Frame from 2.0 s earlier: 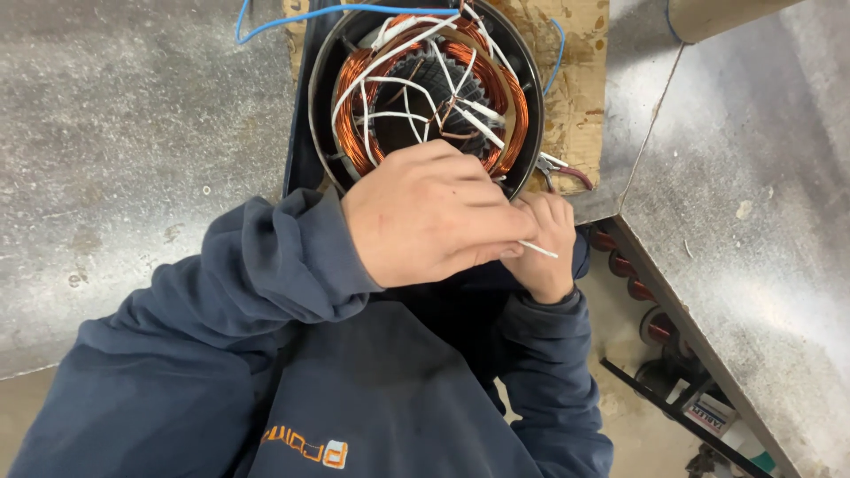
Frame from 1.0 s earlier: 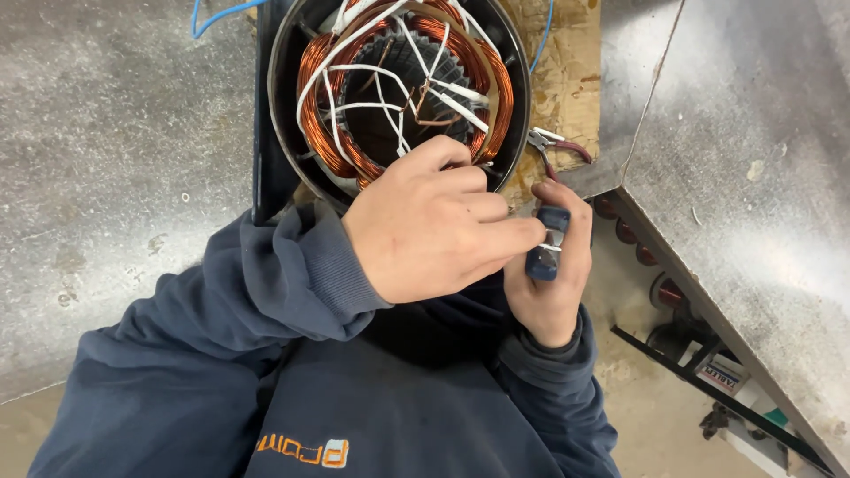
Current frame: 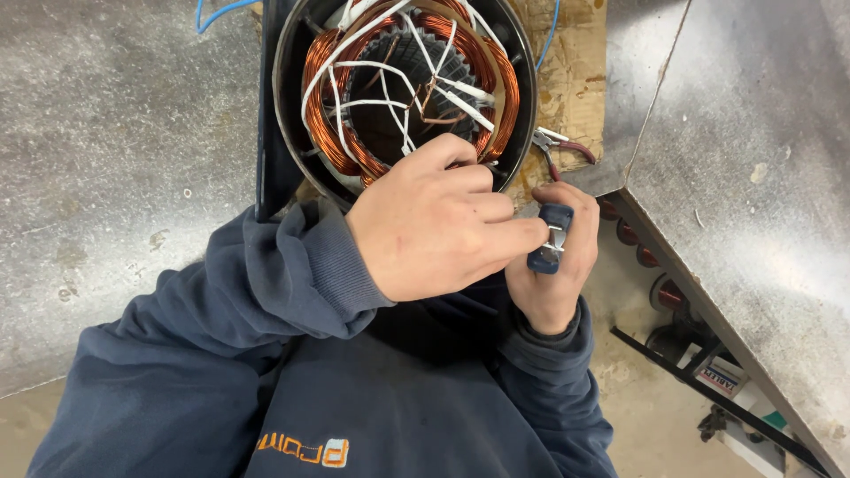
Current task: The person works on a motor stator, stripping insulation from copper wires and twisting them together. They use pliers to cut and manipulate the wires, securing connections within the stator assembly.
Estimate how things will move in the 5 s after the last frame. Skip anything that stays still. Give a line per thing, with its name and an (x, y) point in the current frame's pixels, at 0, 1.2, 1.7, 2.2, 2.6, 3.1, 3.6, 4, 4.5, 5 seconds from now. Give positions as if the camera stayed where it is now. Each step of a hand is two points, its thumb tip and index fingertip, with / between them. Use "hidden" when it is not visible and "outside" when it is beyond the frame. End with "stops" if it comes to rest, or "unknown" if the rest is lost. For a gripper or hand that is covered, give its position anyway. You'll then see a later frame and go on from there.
red and blue diagonal cutters: (549, 239) (551, 237) (547, 233) (551, 235) (545, 239) (545, 225) (547, 225) (546, 224) (536, 231) (672, 163)
right hand: (520, 226)/(547, 193) (518, 218)/(539, 201) (514, 216)/(537, 191) (505, 215)/(548, 189) (510, 214)/(541, 199) (520, 202)/(555, 165) (521, 202)/(561, 169) (523, 202)/(556, 170) (506, 214)/(527, 193) (625, 181)/(655, 145)

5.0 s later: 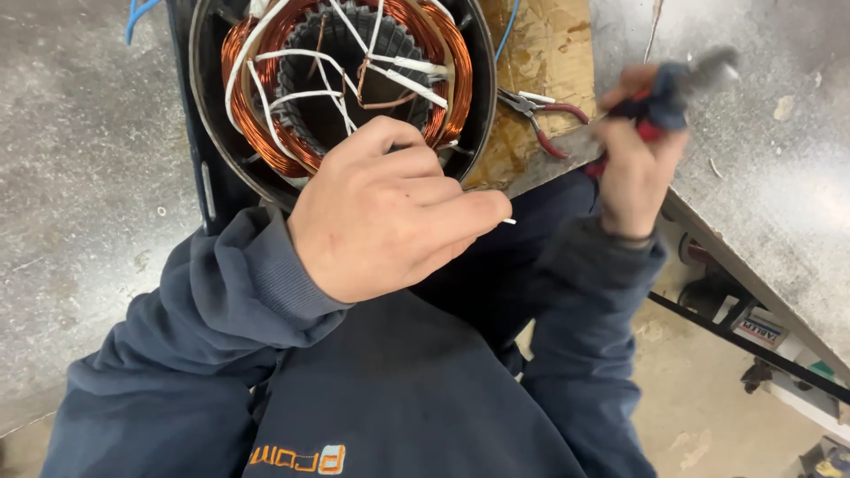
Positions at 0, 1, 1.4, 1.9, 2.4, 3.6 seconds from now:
red and blue diagonal cutters: (664, 101) (599, 86) stops
white-sleeved copper lead wire: (507, 220) (493, 218) (495, 217) (503, 218) (498, 205) (487, 202)
left hand: (477, 222)/(497, 205) (423, 225)/(428, 207) (427, 232)/(424, 216) (428, 210)/(425, 204) (428, 204)/(431, 199) (457, 188)/(454, 166)
right hand: (615, 130)/(643, 83) (499, 225)/(506, 189) (510, 219)/(521, 187) (520, 222)/(534, 188) (504, 197)/(519, 176) (493, 200)/(507, 169)

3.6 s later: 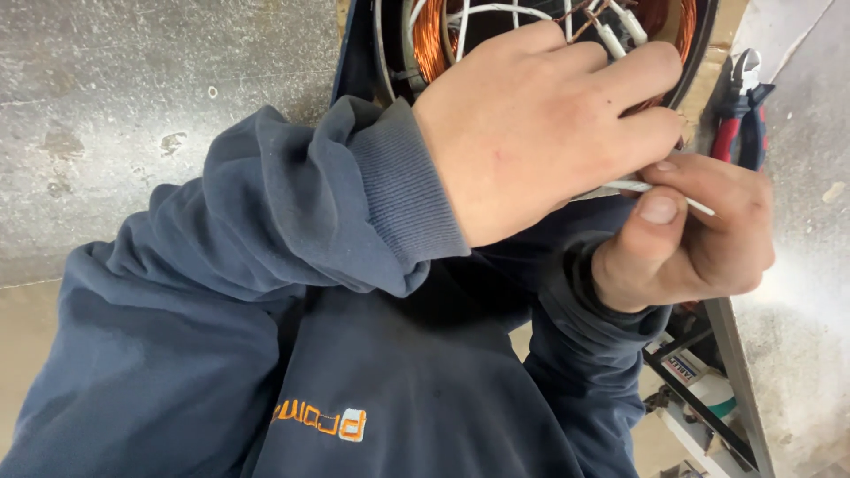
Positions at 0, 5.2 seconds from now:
left hand: (620, 160)/(635, 134) (634, 152)/(660, 122)
right hand: (664, 188)/(669, 161) (587, 236)/(615, 257)

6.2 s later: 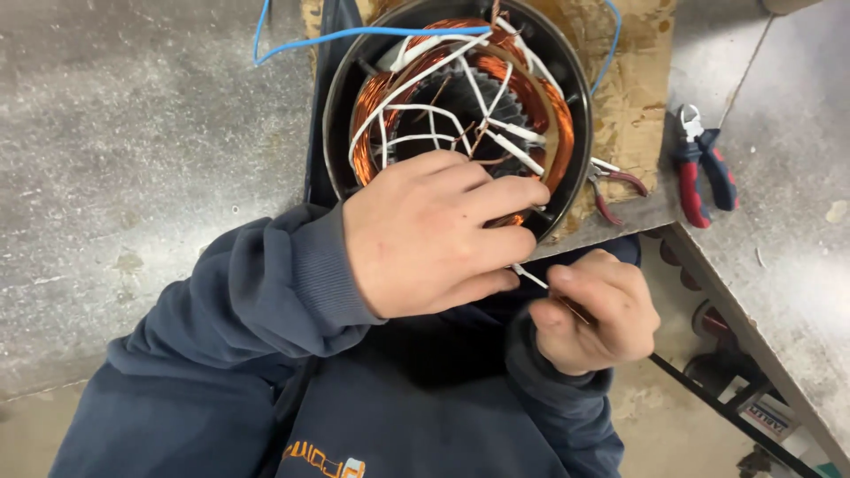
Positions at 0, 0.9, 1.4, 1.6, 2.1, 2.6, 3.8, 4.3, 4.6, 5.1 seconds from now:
small red needle-nose pliers: (607, 185) (607, 185) (607, 185) (607, 185) (607, 185) (607, 185) (607, 185) (607, 185) (673, 155) (715, 92)
short blue wire: (614, 42) (614, 42) (614, 42) (614, 42) (614, 42) (614, 42) (614, 42) (614, 42) (633, 44) (723, 55)
white-sleeved copper lead wire: (539, 283) (561, 243) (519, 252) (536, 263) (563, 277) stops
left hand: (505, 277)/(508, 252) (524, 289)/(570, 252) (481, 293)/(500, 297) (494, 311)/(519, 312) (524, 383)/(543, 385) (491, 367)/(503, 362) (489, 329)/(510, 314) (509, 307)/(514, 301) (485, 321)/(491, 314) (485, 321)/(493, 315)
right hand: (537, 309)/(564, 269) (594, 246)/(593, 249) (570, 236)/(577, 237) (575, 245)/(580, 245) (622, 295)/(617, 300) (571, 266)/(576, 268) (603, 266)/(595, 258) (607, 220)/(617, 208) (583, 186)/(610, 123) (637, 142)/(688, 101)

